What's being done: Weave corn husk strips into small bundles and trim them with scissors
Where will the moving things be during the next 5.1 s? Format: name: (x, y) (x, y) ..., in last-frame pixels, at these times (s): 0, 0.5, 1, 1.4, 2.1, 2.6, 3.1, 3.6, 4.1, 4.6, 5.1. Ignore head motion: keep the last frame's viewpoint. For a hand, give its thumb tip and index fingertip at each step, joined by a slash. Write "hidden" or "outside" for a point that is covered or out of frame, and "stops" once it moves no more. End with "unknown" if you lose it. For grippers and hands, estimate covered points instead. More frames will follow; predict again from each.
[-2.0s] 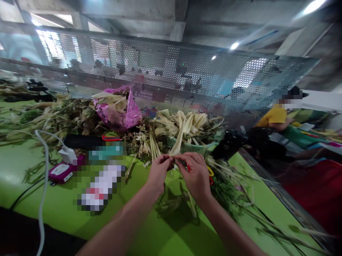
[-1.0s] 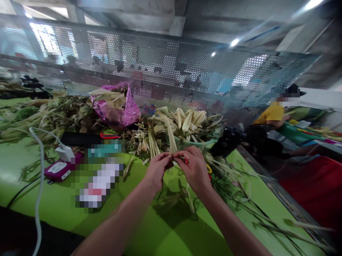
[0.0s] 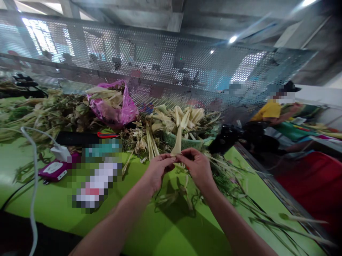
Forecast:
red and yellow handled scissors: (186, 160) (186, 160) (187, 161) (189, 161) (194, 157) (187, 167) (184, 167) (184, 167) (187, 167) (189, 170) (191, 170)
pale corn husk strip: (177, 146) (179, 146) (170, 139) (163, 136) (163, 135) (166, 136) (170, 140) (169, 141) (161, 147) (167, 150) (177, 156)
left hand: (178, 158)/(175, 158) (176, 155)/(172, 157) (165, 148)/(163, 150) (159, 144)/(157, 146) (159, 144)/(157, 146) (162, 146)/(160, 147) (166, 148)/(164, 150) (166, 147)/(164, 150) (166, 147)/(163, 149) (172, 151)/(169, 153) (177, 156)/(175, 158)
right hand: (176, 155)/(180, 156) (176, 154)/(178, 157) (199, 163)/(194, 158) (203, 169)/(194, 156) (191, 165)/(188, 152) (182, 172)/(178, 160) (178, 172)/(173, 161) (178, 172)/(173, 165) (180, 169)/(177, 164) (185, 158)/(182, 154) (180, 159)/(179, 159)

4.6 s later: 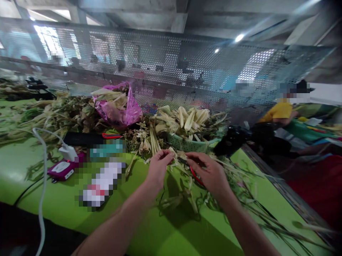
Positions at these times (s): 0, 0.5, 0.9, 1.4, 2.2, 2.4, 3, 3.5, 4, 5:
red and yellow handled scissors: (194, 173) (198, 173) (201, 173) (205, 173) stops
pale corn husk strip: (172, 151) (181, 158) (182, 161) (183, 162) (188, 160) (205, 157) (210, 158) (209, 159) (203, 159) (195, 165)
woven corn husk bundle: (182, 196) (182, 196) (182, 196) (182, 196) (182, 196) (179, 197) (194, 182) (188, 165) (191, 166) (192, 172)
left hand: (176, 153)/(173, 155) (182, 158)/(180, 160) (183, 162)/(181, 160) (183, 164)/(181, 164) (184, 167)/(185, 166) (182, 187)/(180, 187) (194, 185)/(193, 180) (187, 167)/(187, 162) (194, 173)/(192, 165) (195, 175)/(195, 171)
right hand: (190, 160)/(187, 156) (185, 161)/(183, 161) (187, 163)/(186, 165) (188, 163)/(187, 161) (192, 160)/(193, 160) (207, 157)/(208, 158) (213, 158)/(215, 158) (211, 159)/(211, 160) (207, 161)/(205, 160) (197, 167)/(196, 167)

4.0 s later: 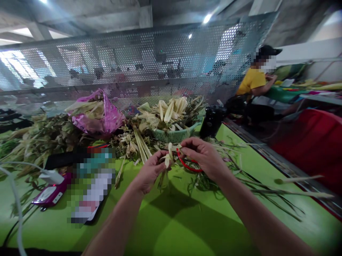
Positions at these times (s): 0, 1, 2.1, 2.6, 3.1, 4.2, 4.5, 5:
pale corn husk strip: (179, 147) (174, 154) (176, 157) (175, 153) (171, 151) (172, 154) hidden hidden
woven corn husk bundle: (168, 157) (172, 162) (171, 160) (172, 160) (168, 159) (169, 163) (160, 155) (156, 154)
left hand: (173, 163)/(172, 155) (176, 164)/(177, 160) (175, 160)/(176, 156) (175, 160)/(175, 158) (169, 157)/(171, 159) (173, 161)/(173, 161) (162, 151)/(161, 150) (158, 152)/(156, 152)
right hand: (182, 149)/(181, 148) (176, 156)/(176, 156) (176, 156)/(175, 157) (178, 158)/(179, 155) (172, 157)/(172, 157) (172, 157)/(174, 158) (163, 160)/(168, 157) (166, 162)/(165, 164)

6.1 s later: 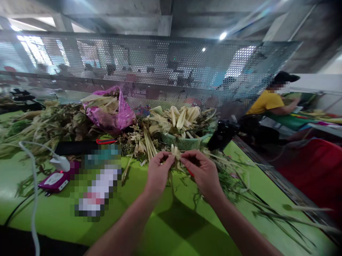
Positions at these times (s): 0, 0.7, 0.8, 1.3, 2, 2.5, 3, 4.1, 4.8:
red and yellow handled scissors: (191, 171) (191, 171) (191, 171) (191, 171) (191, 171) (189, 166) (188, 164) (182, 166) (176, 162)
woven corn husk bundle: (176, 159) (172, 160) (172, 160) (169, 160) (170, 159) (172, 160) (167, 159) (159, 158) (160, 161)
left hand: (175, 156)/(175, 157) (171, 154)/(169, 155) (172, 155)/(170, 156) (171, 155)/(170, 157) (172, 154)/(170, 156) (173, 155)/(171, 156) (166, 151)/(164, 152) (157, 147)/(158, 147) (160, 149)/(160, 148)
right hand: (182, 158)/(183, 158) (185, 160)/(185, 161) (187, 158)/(187, 158) (195, 156)/(195, 156) (179, 160)/(177, 158) (178, 160)/(179, 161) (200, 172)/(190, 161) (185, 172)/(186, 154) (179, 169)/(183, 152)

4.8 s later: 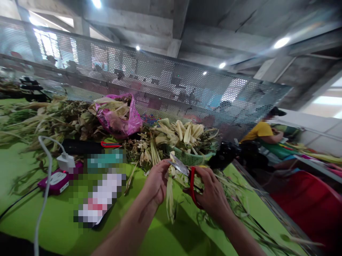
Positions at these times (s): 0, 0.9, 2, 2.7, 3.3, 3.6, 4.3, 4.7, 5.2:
woven corn husk bundle: (172, 174) (174, 169) (185, 177) (193, 184) (194, 184) (196, 189) (192, 180) (195, 190) (193, 179)
left hand: (172, 162)/(172, 161) (175, 162)/(174, 163) (187, 178)/(185, 178) (195, 187)/(192, 186) (199, 187)/(194, 187) (194, 190)/(191, 191) (194, 182)/(188, 183) (198, 197)/(197, 199) (194, 182)/(189, 180)
right hand: (187, 184)/(191, 167) (197, 181)/(195, 170) (206, 205)/(201, 202) (213, 200)/(212, 198) (208, 190)/(205, 186) (210, 199)/(206, 201) (201, 192)/(197, 193) (201, 186)/(200, 188) (200, 188)/(196, 188)

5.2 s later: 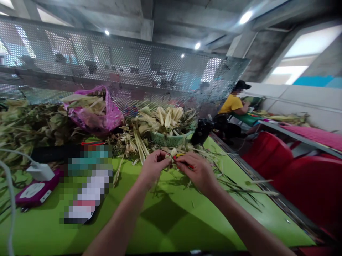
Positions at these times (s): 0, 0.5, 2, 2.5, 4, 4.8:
woven corn husk bundle: (173, 156) (172, 164) (175, 168) (174, 168) (168, 176) (170, 179)
left hand: (174, 159)/(170, 158) (172, 167)/(173, 169) (177, 173)/(179, 164) (171, 161)/(171, 157) (168, 167)/(170, 165) (174, 167)/(171, 167)

